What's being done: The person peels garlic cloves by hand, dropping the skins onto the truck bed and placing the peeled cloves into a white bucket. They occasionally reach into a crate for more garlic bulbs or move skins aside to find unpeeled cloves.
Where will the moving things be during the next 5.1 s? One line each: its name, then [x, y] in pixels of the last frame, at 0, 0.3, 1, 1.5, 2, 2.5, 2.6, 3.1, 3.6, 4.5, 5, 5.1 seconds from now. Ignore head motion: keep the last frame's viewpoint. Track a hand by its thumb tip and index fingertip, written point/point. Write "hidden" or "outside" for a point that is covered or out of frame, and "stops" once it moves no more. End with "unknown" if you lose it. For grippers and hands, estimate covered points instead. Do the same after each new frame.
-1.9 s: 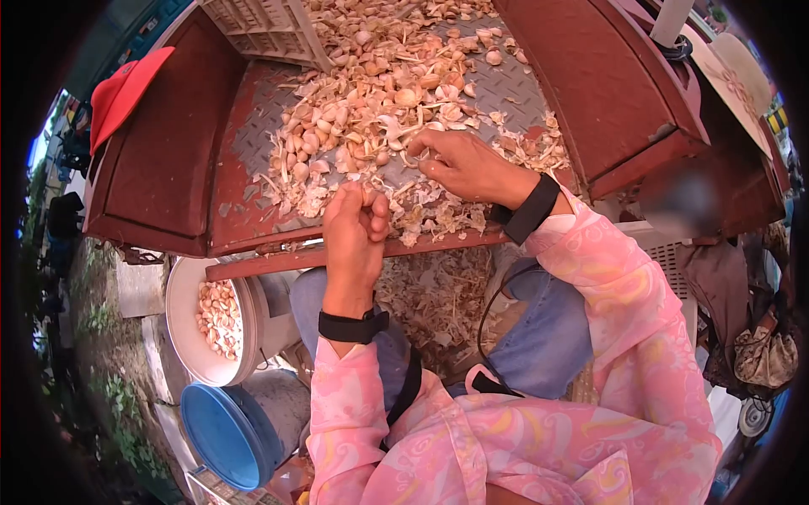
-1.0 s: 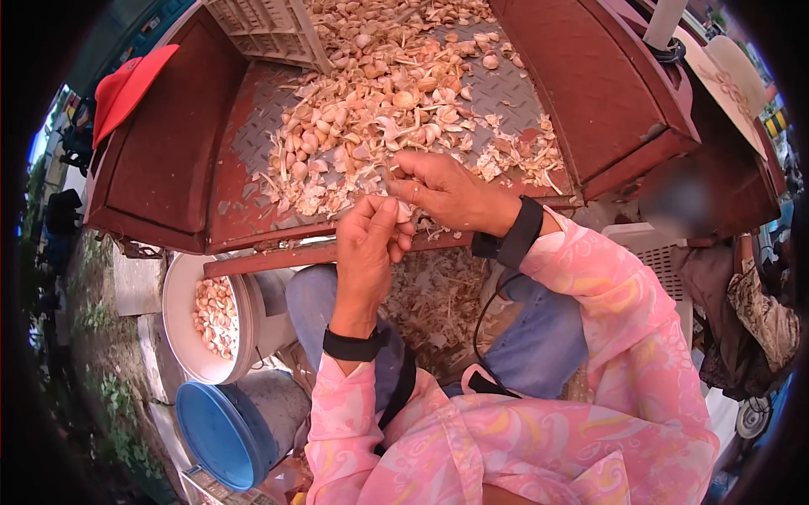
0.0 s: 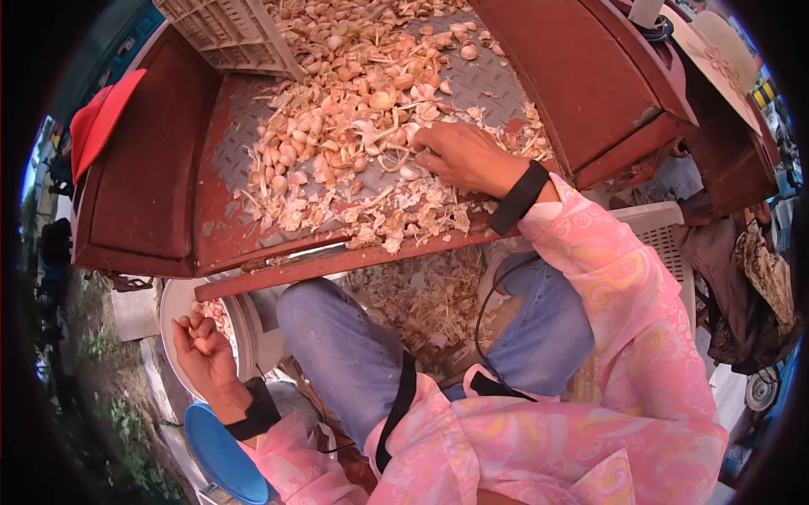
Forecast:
small pale garlic clove: [408, 172] [408, 172] [375, 199] [344, 225] [353, 250] [196, 322] [180, 330] hidden hidden hidden hidden hidden
cream garlic clove: hidden hidden hidden hidden hidden hidden hidden hidden [356, 196] [370, 204] [377, 312] [456, 502]
left hand: [173, 321]/[184, 320] [196, 292]/[201, 281] [367, 182]/[362, 168] [334, 230]/[338, 209] [341, 255]/[344, 236] [188, 298]/[192, 283] [161, 322]/[163, 307] [302, 201]/[328, 191] [354, 205]/[355, 195] [377, 210]/[366, 196] [369, 330]/[371, 296] [404, 494]/[418, 487]
right hand: [422, 160]/[422, 148] [432, 171]/[431, 155] [458, 263]/[428, 229] [593, 476]/[534, 498] [488, 440]/[486, 424] [350, 161]/[337, 152] [350, 168]/[341, 160] [344, 203]/[338, 192] [368, 190]/[361, 188] [372, 166]/[381, 188] [419, 172]/[420, 166] [417, 167]/[419, 163]

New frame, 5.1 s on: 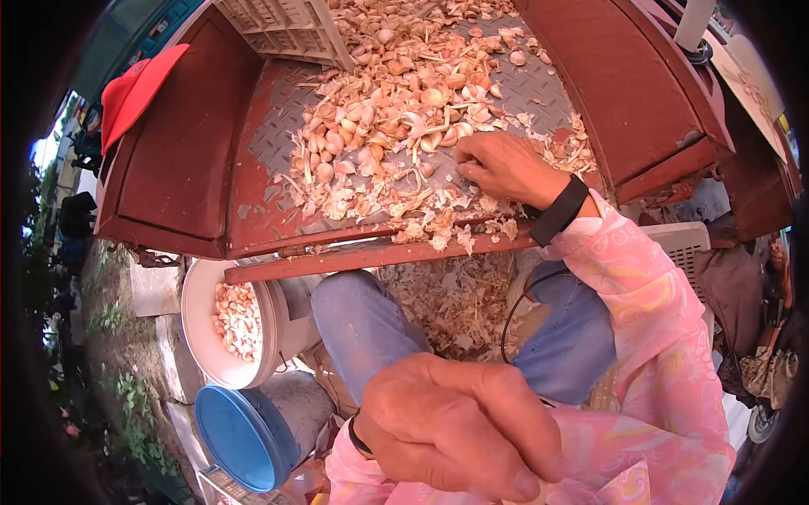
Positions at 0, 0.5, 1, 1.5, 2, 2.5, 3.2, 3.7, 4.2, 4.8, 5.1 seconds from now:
cream garlic clove: [533, 495] [473, 374] [429, 287] [404, 237] [436, 238] [326, 251] hidden hidden hidden hidden hidden
left hand: [481, 491]/[496, 483] outside outside [394, 250]/[392, 227] [429, 247]/[428, 236] [316, 264]/[312, 252] [430, 172]/[428, 162] [385, 201]/[408, 187] [200, 293]/[198, 281] [316, 329]/[344, 334] [303, 464]/[305, 469]
right hand: [470, 167]/[472, 163] [427, 172]/[429, 161] [434, 161]/[424, 158] [431, 239]/[425, 225] [448, 249]/[459, 226] [470, 216]/[476, 212] [473, 207]/[471, 193] [448, 152]/[432, 133] [459, 183]/[453, 173] [428, 232]/[421, 223] [447, 198]/[438, 193]

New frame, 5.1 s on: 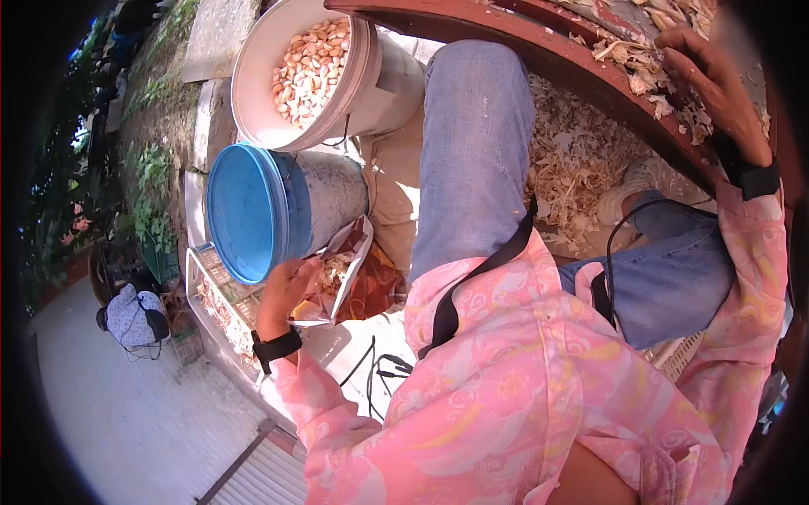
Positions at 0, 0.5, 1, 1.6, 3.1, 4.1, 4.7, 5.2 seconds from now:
pink garlic clove: hidden hidden hidden hidden [639, 16] hidden [654, 15] [642, 34]
left hand: [310, 264]/[308, 271] [515, 9]/[502, 4] outside outside outside/[663, 8] outside [664, 24]/outside [636, 24]/[629, 8]
right hand: [671, 56]/[658, 46] outside outside [664, 9]/outside [701, 43]/[689, 20] unknown

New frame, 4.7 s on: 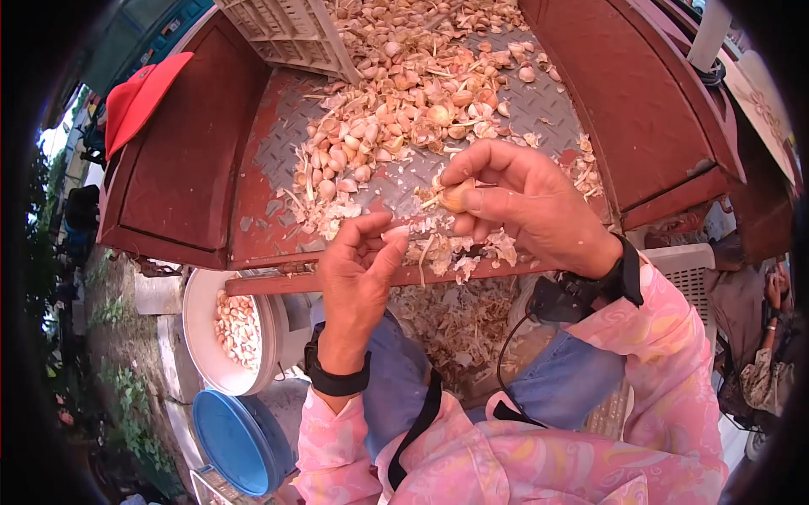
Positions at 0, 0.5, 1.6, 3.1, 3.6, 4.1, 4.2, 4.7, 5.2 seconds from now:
pink garlic clove: [396, 235] [393, 263] hidden hidden hidden hidden hidden hidden hidden
tan garlic clove: [458, 196] [414, 256] hidden hidden hidden hidden hidden hidden hidden
small cream garlic clove: hidden hidden hidden hidden [445, 198] [437, 210] [435, 213] [424, 227] [405, 252]
left hand: [403, 239]/[390, 216] [380, 266]/[381, 241] outside [419, 198]/[430, 200] [214, 295]/[215, 286] [447, 199]/[449, 191] [435, 207]/[436, 197] [420, 223]/[425, 212] [419, 241]/[429, 228]
right hand: [466, 197]/[450, 183] [412, 266]/[405, 253] [462, 173]/[456, 164] [434, 206]/[424, 183] [486, 197]/[489, 191] [462, 171]/[460, 163] [466, 174]/[464, 167] [420, 209]/[437, 219] [427, 232]/[444, 225]

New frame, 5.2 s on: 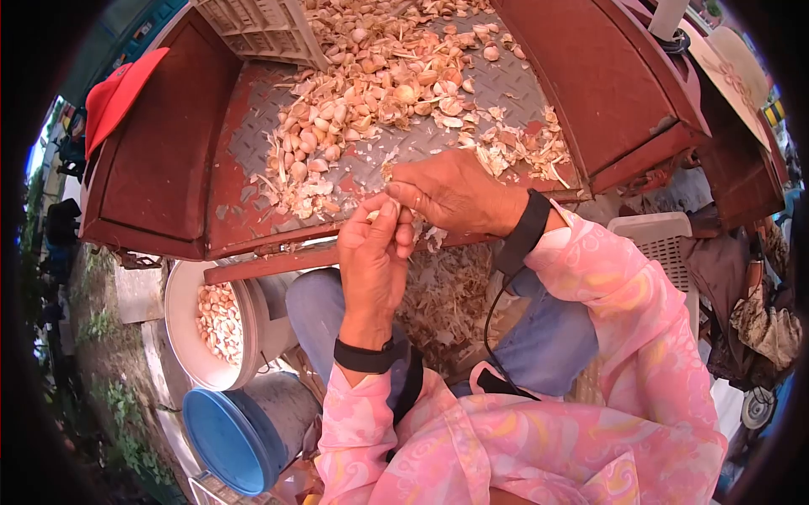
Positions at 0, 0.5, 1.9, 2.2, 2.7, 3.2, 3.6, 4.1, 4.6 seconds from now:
small cream garlic clove: [374, 216] hidden [247, 291] hidden hidden hidden hidden hidden hidden
slender pale garlic clove: hidden hidden [419, 172] [430, 161] [447, 145] [462, 131] [450, 143] [439, 154] [433, 171]
yellowish garlic clove: hidden hidden hidden hidden hidden [401, 180] [401, 192] [401, 210] [396, 187]
left hand: [387, 205]/[397, 194] outside [234, 295]/[246, 265] [196, 282]/[189, 267] [482, 169]/[486, 161] [392, 164]/[401, 176] [391, 192]/[407, 185] [398, 212]/[399, 187] [389, 195]/[388, 179]
right hand: [394, 195]/[411, 191] [451, 148]/[452, 135] [433, 187]/[416, 161] [620, 484]/[623, 487] [666, 418]/[588, 444] [468, 107]/[458, 118] [395, 179]/[417, 176] [413, 159]/[418, 153] [402, 189]/[406, 185]

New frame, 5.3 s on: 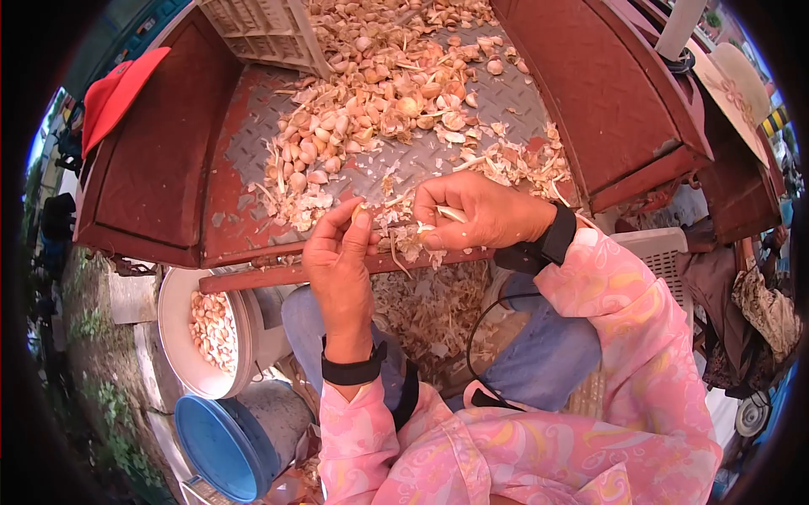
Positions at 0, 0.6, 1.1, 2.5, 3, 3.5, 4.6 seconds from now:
slender pale garlic clove: [450, 213] [445, 229] hidden hidden hidden hidden hidden
yellowish garlic clove: [362, 212] [289, 266] [208, 336] hidden hidden hidden hidden
left hand: [364, 215]/[359, 199] outside [211, 355]/[199, 310] [368, 242]/[381, 231] [400, 268]/[441, 256] [167, 301]/[178, 299] [284, 239]/[246, 190]
right hand: [425, 243]/[432, 232] [432, 251]/[441, 233] [414, 204]/[420, 207] [548, 503]/[543, 496] [432, 321]/[416, 300] [399, 168]/[393, 144] [330, 44]/[333, 44]

